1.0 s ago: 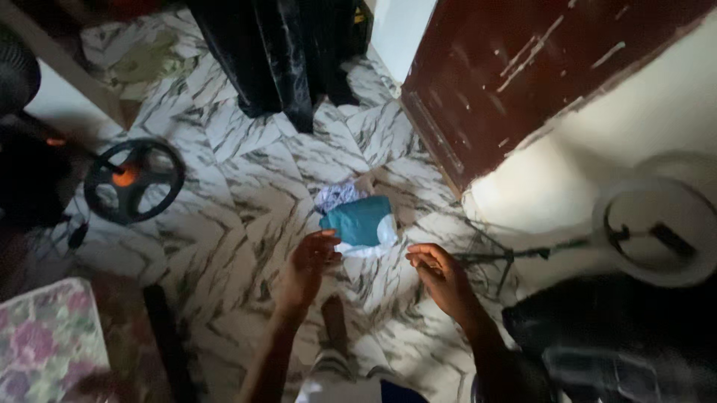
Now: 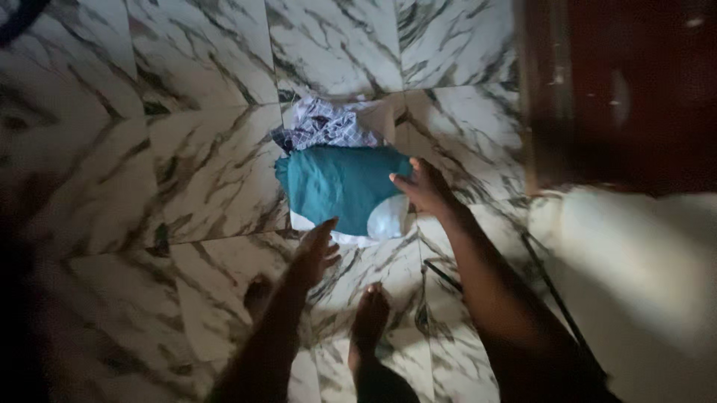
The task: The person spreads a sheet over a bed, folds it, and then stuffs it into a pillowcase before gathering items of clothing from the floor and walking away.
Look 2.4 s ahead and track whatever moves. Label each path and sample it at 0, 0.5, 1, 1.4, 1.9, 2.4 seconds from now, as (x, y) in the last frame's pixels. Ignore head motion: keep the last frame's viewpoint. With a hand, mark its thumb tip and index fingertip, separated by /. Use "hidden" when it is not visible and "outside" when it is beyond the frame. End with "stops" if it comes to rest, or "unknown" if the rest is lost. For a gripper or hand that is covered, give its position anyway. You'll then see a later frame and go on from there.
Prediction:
bundle of teal, white and lilac clothes: (343, 177) (377, 180) (355, 200) (332, 212) (243, 171) (170, 119)
left hand: (339, 244)/(338, 221) (356, 186)/(339, 207) (313, 200)/(314, 209) (247, 276)/(237, 251) outside unknown
right hand: (390, 177)/(410, 158) (398, 136)/(403, 134) (370, 176)/(380, 179) (356, 236)/(353, 211) unknown

